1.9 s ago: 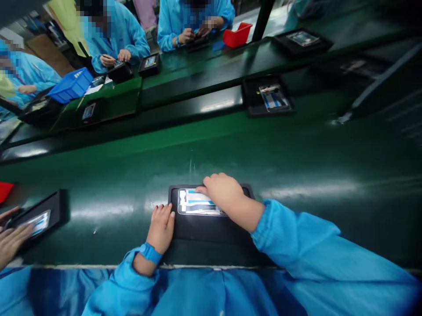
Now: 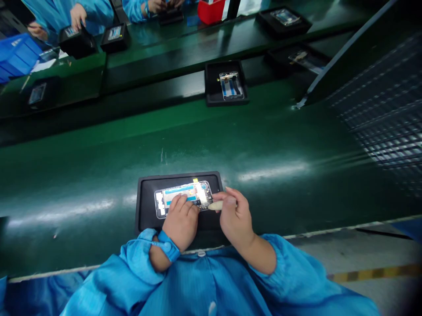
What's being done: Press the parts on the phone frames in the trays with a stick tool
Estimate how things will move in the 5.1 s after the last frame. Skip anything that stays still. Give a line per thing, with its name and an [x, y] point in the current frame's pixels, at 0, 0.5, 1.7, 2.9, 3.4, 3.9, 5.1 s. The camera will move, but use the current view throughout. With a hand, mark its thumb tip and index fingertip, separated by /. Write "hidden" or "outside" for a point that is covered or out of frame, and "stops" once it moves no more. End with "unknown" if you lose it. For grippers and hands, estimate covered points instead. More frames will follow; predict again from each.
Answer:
cream stick tool: [216, 205] [213, 207] [214, 207] hidden [212, 202] [205, 190] [201, 184]
left hand: [196, 211]/[199, 209] [197, 210]/[198, 210] [198, 209]/[198, 210] [195, 212]/[200, 207] [193, 192]/[196, 185] [191, 194]/[192, 191] [189, 191]/[192, 192]
right hand: [225, 199]/[224, 189] [223, 203]/[221, 194] [221, 198]/[220, 192] [195, 203]/[195, 210] [219, 188]/[215, 185] [214, 173]/[209, 172] [210, 167]/[204, 170]

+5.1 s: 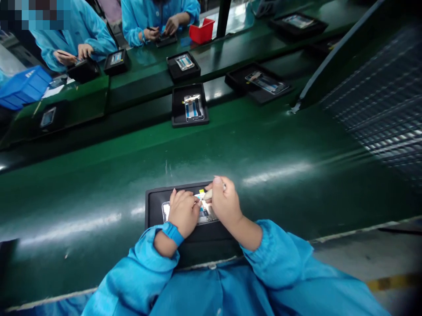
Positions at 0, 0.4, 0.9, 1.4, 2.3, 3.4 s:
cream stick tool: [208, 195] [207, 194] [208, 195] [208, 195] [213, 207] hidden
left hand: [197, 202]/[199, 203] [194, 203]/[197, 204] [196, 201]/[199, 200] [196, 205]/[197, 207] [201, 212]/[204, 208] [200, 216]/[204, 206]
right hand: [215, 178]/[209, 181] [212, 179]/[209, 177] [213, 179]/[211, 177] [214, 180]/[211, 177] [219, 198]/[215, 190] [194, 207]/[195, 210]

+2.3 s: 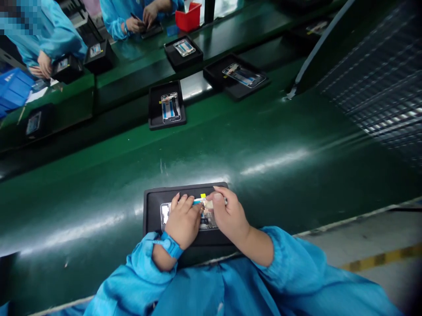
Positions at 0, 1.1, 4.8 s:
cream stick tool: [210, 205] hidden [217, 177]
black tray with phone frame: [166, 104] [166, 104] [126, 119]
left hand: [199, 210]/[202, 205] [198, 214]/[202, 203] [138, 139]/[135, 144]
right hand: [215, 195]/[211, 187] [189, 207]/[192, 210] [223, 159]/[218, 165]

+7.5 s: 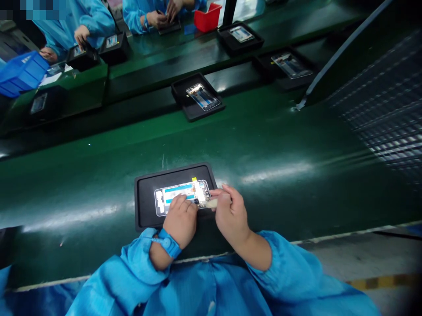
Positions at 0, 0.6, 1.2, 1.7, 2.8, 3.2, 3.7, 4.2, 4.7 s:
cream stick tool: [211, 204] [210, 200] [209, 196] [205, 196] [198, 188] [197, 187] stops
left hand: [194, 208]/[197, 207] [192, 209]/[198, 207] [188, 189]/[189, 182] [190, 193]/[189, 195] [191, 193]/[193, 189] [188, 194]/[194, 190] [190, 193]/[193, 189] [185, 192]/[191, 190] [189, 187]/[190, 188]
right hand: [220, 194]/[220, 185] [202, 202]/[197, 204] [217, 182]/[214, 179] [211, 182]/[207, 178] [203, 178]/[201, 173] [194, 179]/[189, 177] [199, 176]/[195, 172] [188, 183]/[184, 184] [203, 169]/[200, 167]

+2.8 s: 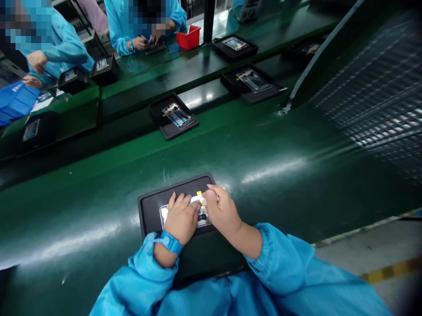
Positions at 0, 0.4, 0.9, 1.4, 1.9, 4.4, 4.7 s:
cream stick tool: [204, 202] [203, 201] [201, 201] [201, 200] [202, 199] [225, 178] [249, 181]
black tray with phone frame: [173, 116] [173, 116] [173, 116] [173, 116] [173, 116] [173, 156] [202, 219]
left hand: [197, 207]/[199, 202] [195, 209]/[199, 203] [196, 206]/[198, 202] [191, 206]/[196, 203] [194, 200]/[196, 201] [157, 187]/[159, 183] [167, 254]/[172, 244]
right hand: [208, 191]/[205, 186] [199, 194]/[194, 192] [204, 190]/[199, 185] [194, 198]/[189, 199] [207, 182]/[203, 180] [233, 161]/[232, 164] [252, 162]/[255, 163]

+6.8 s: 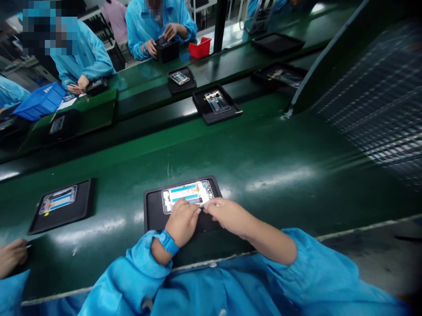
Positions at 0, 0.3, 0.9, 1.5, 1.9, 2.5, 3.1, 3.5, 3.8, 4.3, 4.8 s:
cream stick tool: hidden hidden [225, 225] [217, 199] [213, 201] [214, 197] [214, 194] [211, 193] [206, 187] [203, 187] [200, 185]
left hand: [197, 210]/[201, 208] [196, 207]/[200, 206] [198, 209]/[201, 210] [201, 205]/[203, 206] [199, 206]/[204, 207] [198, 208]/[204, 204] [196, 191]/[199, 187] [193, 193]/[194, 193] [196, 193]/[198, 189] stops
right hand: [208, 207]/[204, 214] [208, 201]/[204, 199] [206, 207]/[201, 198] [224, 190]/[225, 184] [218, 194]/[218, 187] [199, 197]/[198, 202] [220, 182]/[218, 178] [216, 178]/[213, 177] [211, 173]/[210, 171] [207, 178]/[205, 174] [204, 178]/[201, 176]

